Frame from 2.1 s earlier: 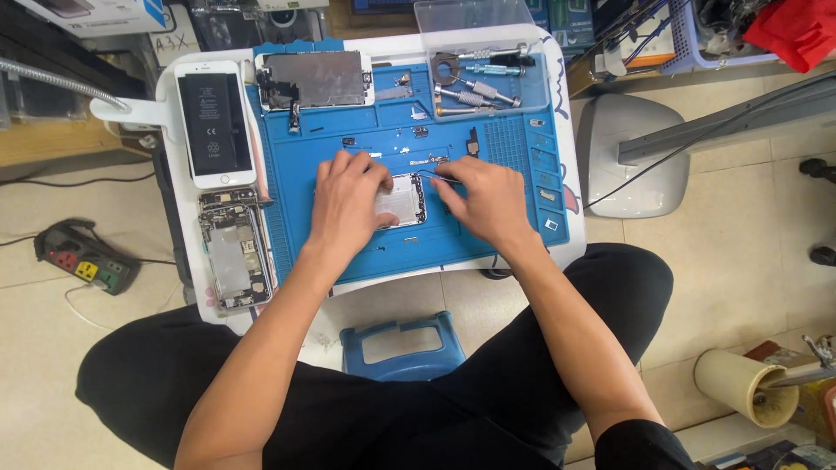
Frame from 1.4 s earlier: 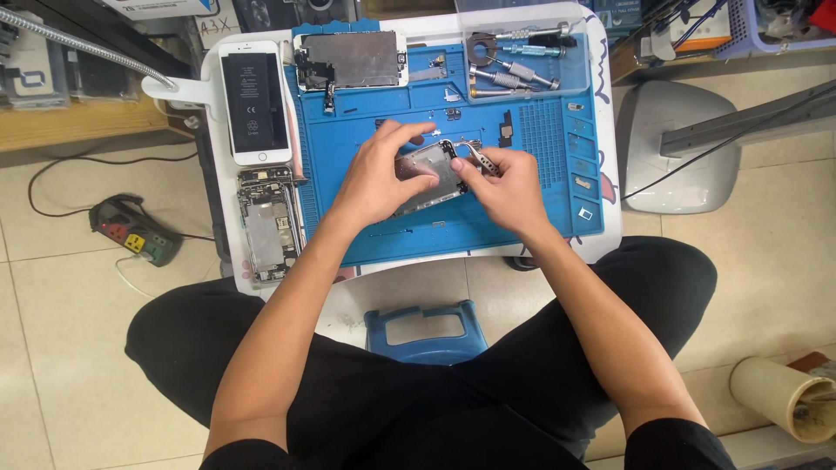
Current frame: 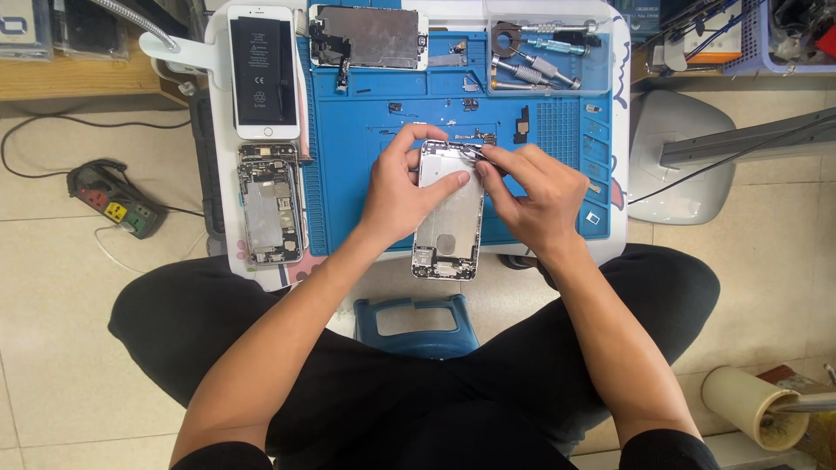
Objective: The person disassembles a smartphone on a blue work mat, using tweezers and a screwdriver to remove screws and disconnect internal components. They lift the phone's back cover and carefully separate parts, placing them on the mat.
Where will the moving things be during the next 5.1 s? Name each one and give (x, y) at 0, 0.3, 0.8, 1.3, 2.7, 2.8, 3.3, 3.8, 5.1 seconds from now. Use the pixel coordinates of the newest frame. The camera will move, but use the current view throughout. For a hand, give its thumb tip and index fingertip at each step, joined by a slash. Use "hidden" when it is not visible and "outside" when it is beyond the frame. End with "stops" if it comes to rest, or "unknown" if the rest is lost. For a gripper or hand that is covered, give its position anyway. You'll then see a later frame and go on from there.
silver phone back housing: (448, 210) (447, 209) (443, 205) (436, 205) (435, 206) (435, 208) (435, 210) (435, 213) (432, 220)
curved metal tweezers: (489, 159) (488, 154) (491, 161) (499, 168) (495, 170) (495, 170) (492, 169) (491, 174) (476, 175)
left hand: (462, 178)/(444, 136) (462, 178)/(448, 135) (455, 181)/(447, 138) (455, 190)/(450, 143) (453, 189)/(449, 140) (453, 189)/(447, 140) (454, 191)/(449, 142) (450, 191)/(443, 143) (447, 194)/(436, 150)
right hand: (484, 157)/(479, 148) (483, 157)/(480, 148) (485, 160)/(481, 153) (482, 163)/(476, 155) (483, 163)/(474, 150) (482, 164)/(474, 149) (482, 161)/(473, 149) (477, 164)/(470, 151) (466, 170)/(456, 163)

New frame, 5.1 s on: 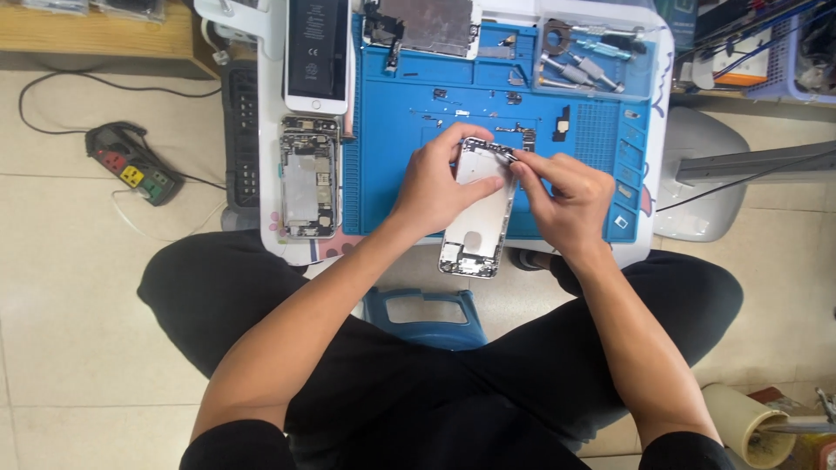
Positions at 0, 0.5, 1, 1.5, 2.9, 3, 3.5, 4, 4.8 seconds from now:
silver phone back housing: (478, 208) (471, 208) (441, 210) (458, 203) (524, 219) (528, 219) (511, 220) (512, 167) (472, 150)
curved metal tweezers: (529, 166) (506, 82) (439, 70) (549, 111) (565, 142) (568, 138) (580, 148) (601, 133) (636, 153)
tiny black phone bracket: hidden (486, 77) (446, 72) (413, 68) stops
left hand: (496, 183)/(489, 138) (482, 181)/(482, 135) (451, 174)/(452, 133) (464, 145)/(448, 126) (493, 134)/(485, 164) (494, 135)/(482, 166) (481, 131)/(468, 158) (503, 144)/(500, 127) (483, 143)/(487, 143)
right hand: (518, 160)/(511, 153) (491, 81)/(483, 81) (435, 72)/(433, 69) (540, 113)/(537, 113) (529, 155)/(524, 147) (529, 156)/(524, 148) (535, 151)/(531, 146) (562, 131)/(570, 132) (619, 143)/(623, 144)

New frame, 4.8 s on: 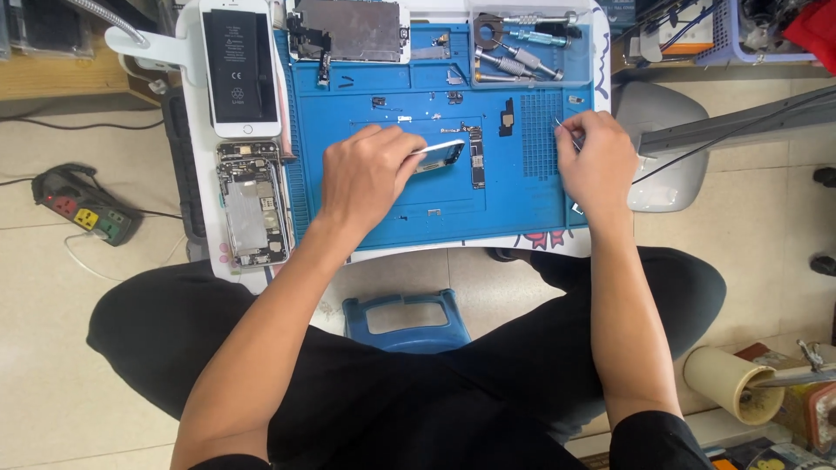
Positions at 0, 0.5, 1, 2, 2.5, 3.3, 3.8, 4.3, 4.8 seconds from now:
curved metal tweezers: (573, 141) (543, 166) (537, 159) stops
dark-handled precision screwdriver: (551, 27) (551, 27) (558, 30) (573, 35) (517, 100) (447, 150) (446, 147) (450, 145) (450, 141)
left hand: (417, 151)/(421, 150) (414, 158)/(417, 148) (393, 148)/(410, 149) (398, 147)/(411, 158) (407, 155)/(410, 155) (409, 163)/(413, 142) (409, 163)/(414, 141) (408, 166)/(413, 143) (401, 150)/(410, 152)
right hand: (561, 131)/(565, 132) (540, 142)/(543, 140) (545, 58)/(547, 44) (585, 28)/(587, 31) (524, 77)/(529, 87) (438, 145)/(446, 143) stops

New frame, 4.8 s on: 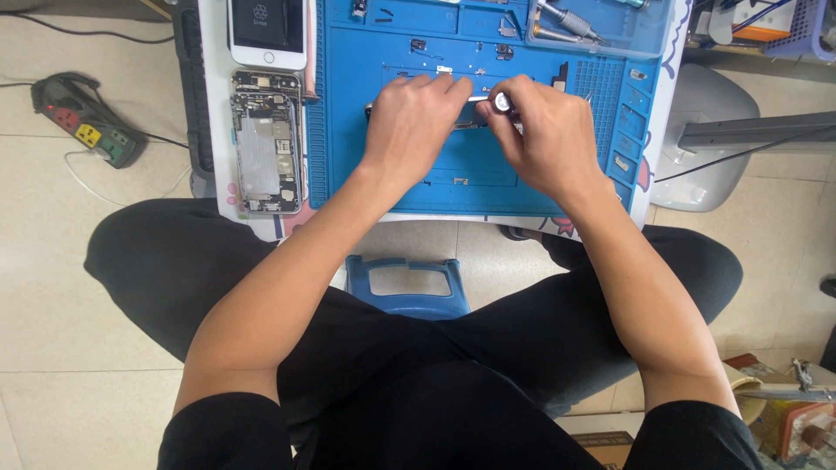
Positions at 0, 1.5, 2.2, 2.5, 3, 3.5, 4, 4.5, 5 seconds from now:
dark-handled precision screwdriver: (496, 104) (472, 104) (463, 105) (467, 111) stops
left hand: (439, 107)/(449, 111) (445, 124)/(456, 92) (428, 106)/(446, 109) (429, 112)/(449, 109) (441, 107)/(451, 107) (443, 102)/(450, 110) (440, 99)/(450, 108) (442, 101)/(450, 108) (434, 103)/(450, 108)
right hand: (485, 104)/(501, 107) (482, 97)/(479, 84) (484, 101)/(466, 84) (484, 100)/(476, 87) (495, 105)/(479, 86) (488, 99)/(487, 93) (493, 105)/(484, 91) stops

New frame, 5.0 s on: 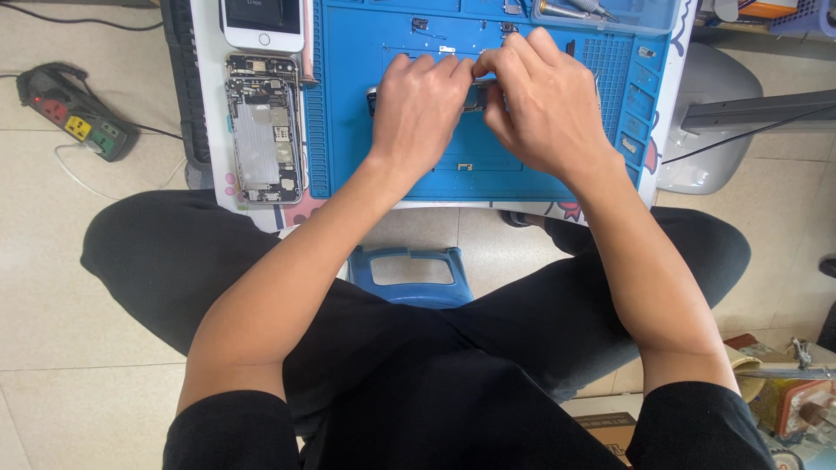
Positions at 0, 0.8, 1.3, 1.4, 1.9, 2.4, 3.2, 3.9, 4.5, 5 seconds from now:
curved metal tweezers: (614, 112) (614, 112) (614, 112) (614, 112) (614, 112) (614, 112) (604, 121) (599, 125) (628, 95) (685, 97)
dark-handled precision screwdriver: (481, 90) (489, 97) outside outside hidden hidden outside stops
left hand: (438, 83)/(455, 87) (446, 82)/(455, 88) (424, 89)/(452, 97) (432, 89)/(452, 95) (425, 101)/(478, 74) (448, 95)/(474, 86) (411, 116)/(423, 84) (447, 82)/(459, 93) (458, 86)/(466, 87) (457, 93)/(469, 85)
right hand: (503, 82)/(487, 68) (505, 79)/(500, 78) outside outside outside (525, 82)/(528, 77) (505, 98)/(504, 97) (592, 109)/(612, 112) (617, 116)/(627, 118) (634, 102)/(638, 96)

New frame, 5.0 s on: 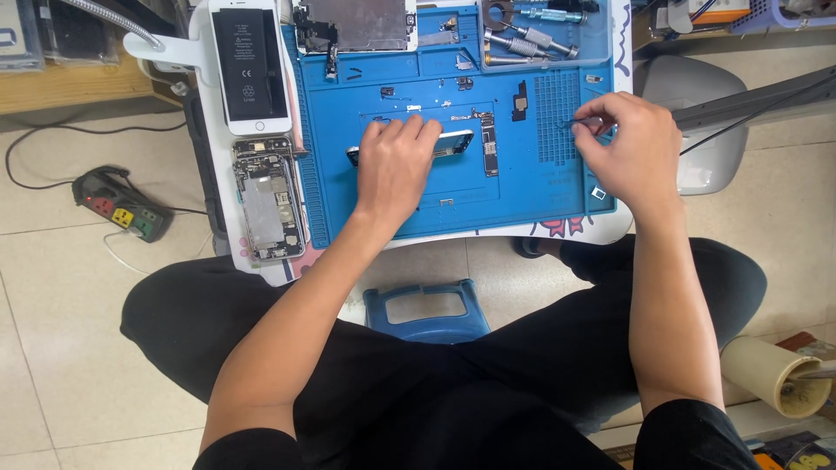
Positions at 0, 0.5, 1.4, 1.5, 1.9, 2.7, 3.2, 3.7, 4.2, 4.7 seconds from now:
curved metal tweezers: (596, 121) (516, 148) (470, 172) (470, 172) (471, 171) (473, 169) (472, 168) (469, 173) stops
right hand: (580, 126)/(581, 121) (486, 152)/(483, 154) (454, 166)/(453, 162) (454, 166)/(452, 160) (453, 165)/(453, 160) (454, 164)/(454, 160) (456, 164)/(455, 161) (451, 168)/(449, 163) stops

